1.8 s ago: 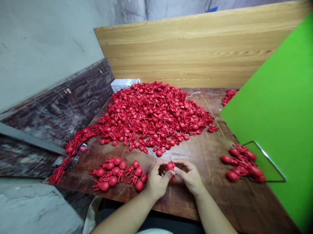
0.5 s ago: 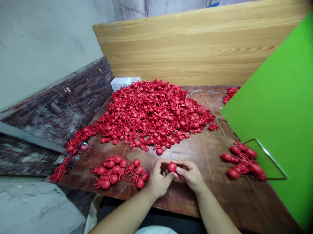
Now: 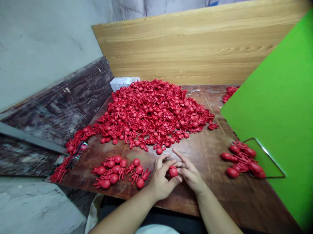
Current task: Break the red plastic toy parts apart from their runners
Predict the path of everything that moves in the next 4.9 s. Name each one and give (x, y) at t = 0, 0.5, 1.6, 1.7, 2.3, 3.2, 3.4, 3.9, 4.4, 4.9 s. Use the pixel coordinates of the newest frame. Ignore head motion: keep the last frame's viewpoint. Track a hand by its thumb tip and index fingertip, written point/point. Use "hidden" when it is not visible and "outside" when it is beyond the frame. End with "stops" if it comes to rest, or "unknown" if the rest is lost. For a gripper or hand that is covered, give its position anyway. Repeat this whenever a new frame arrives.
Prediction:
red plastic toy figure: (173, 172) (173, 174) (174, 173) (173, 172) (170, 165) (168, 168) (168, 169) (171, 173) (171, 173) (169, 175)
left hand: (182, 181)/(176, 161) (182, 180)/(179, 170) (178, 177)/(181, 174) (180, 178)/(179, 169) (172, 170)/(166, 159) (169, 166)/(170, 178) (169, 166)/(170, 179) (174, 172)/(177, 181) (177, 175)/(175, 182) (173, 172)/(173, 182)
right hand: (177, 169)/(173, 150) (174, 196)/(170, 155) (169, 172)/(165, 164) (169, 176)/(166, 160) (177, 157)/(172, 155) (170, 172)/(169, 163) (171, 171)/(168, 166) (171, 175)/(168, 168) (181, 167)/(168, 168) (174, 164)/(169, 169)

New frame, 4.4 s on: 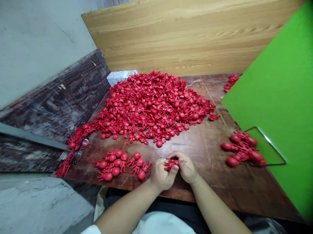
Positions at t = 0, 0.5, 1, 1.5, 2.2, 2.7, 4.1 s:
red plastic toy figure: (171, 164) (169, 167) (175, 157) (174, 156) (173, 160) (175, 167) (152, 161)
left hand: (176, 166)/(175, 172) (173, 163)/(173, 172) (174, 161)/(171, 157) (167, 159)/(167, 158) (174, 164)/(174, 163) (179, 169)/(177, 167) (130, 183)/(127, 172)
right hand: (181, 158)/(168, 160) (174, 155)/(169, 161) (182, 149)/(180, 153) (178, 147)/(175, 149) (177, 152)/(175, 160) (177, 151)/(183, 162) (159, 163)/(158, 153)

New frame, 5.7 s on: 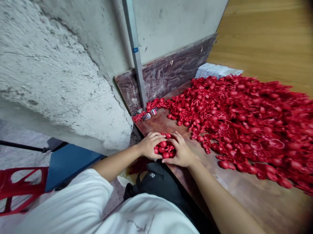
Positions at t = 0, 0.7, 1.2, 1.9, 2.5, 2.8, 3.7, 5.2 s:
small bunch of red plastic toy figures: (165, 147) (138, 166) hidden hidden hidden hidden hidden hidden
red plastic toy figure: hidden hidden hidden (198, 137) (196, 135) (210, 155) (229, 152) (233, 160)
left hand: (162, 159)/(166, 141) (128, 175)/(129, 169) (164, 148)/(162, 148) (201, 141)/(200, 133) (199, 134)/(197, 129) (215, 156)/(209, 152) (221, 144)/(218, 139) (229, 166)/(235, 155)
right hand: (164, 163)/(166, 140) (143, 188)/(140, 179) unknown

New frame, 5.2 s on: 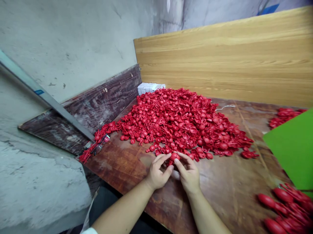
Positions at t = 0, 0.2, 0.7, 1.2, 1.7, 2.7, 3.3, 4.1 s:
red plastic toy figure: (172, 159) (172, 160) (169, 163) (168, 167) (168, 167) (171, 178) (172, 180) (169, 173)
left hand: (171, 167)/(172, 155) (173, 168)/(172, 156) (172, 167)/(170, 160) (171, 168)/(167, 167) (171, 167)/(169, 168) (177, 178)/(174, 178) (177, 178)/(175, 177) (177, 175)/(169, 166)
right hand: (176, 160)/(178, 154) (175, 161)/(177, 156) (170, 164)/(174, 162) (166, 169)/(169, 165) (167, 168)/(168, 164) (176, 167)/(162, 165) (174, 166)/(164, 167) (177, 165)/(167, 157)

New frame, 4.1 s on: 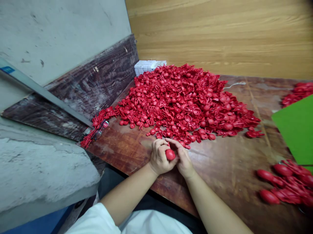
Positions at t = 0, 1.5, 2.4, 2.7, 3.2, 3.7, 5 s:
red plastic toy figure: (170, 155) (171, 153) (170, 149) (170, 147) (170, 148) (170, 149) (178, 150)
left hand: (179, 156)/(171, 148) (177, 157)/(166, 149) (175, 152)/(163, 149) (174, 151)/(163, 148) (174, 152)/(164, 149) (174, 152)/(165, 151) (178, 154)/(171, 151)
right hand: (179, 147)/(168, 139) (173, 145)/(172, 156) (175, 148)/(167, 145) (173, 145)/(168, 144) (175, 144)/(170, 145) (175, 144)/(171, 145) (180, 147)/(177, 150)

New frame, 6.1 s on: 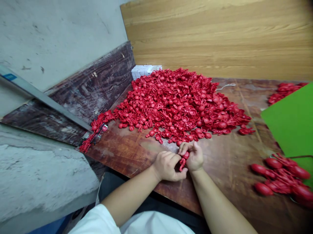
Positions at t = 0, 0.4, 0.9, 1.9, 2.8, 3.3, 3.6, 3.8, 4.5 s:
red plastic toy figure: (183, 161) (182, 161) (181, 156) (173, 145) (174, 147) (173, 148) (175, 149) (175, 151) (174, 152)
left hand: (186, 169)/(180, 162) (183, 167)/(179, 166) (181, 162)/(176, 164) (174, 153)/(174, 147) (177, 155)/(171, 140) (175, 151)/(178, 142) (176, 153)/(180, 145) (176, 155)/(180, 145) (175, 155)/(177, 145)
right hand: (196, 140)/(184, 155) (191, 143)/(181, 156) (190, 142)/(177, 146) (173, 144)/(171, 140) (174, 147)/(172, 143) (173, 146)/(171, 145) (174, 148)/(171, 145) (174, 149)/(170, 146) (173, 149)/(170, 148)

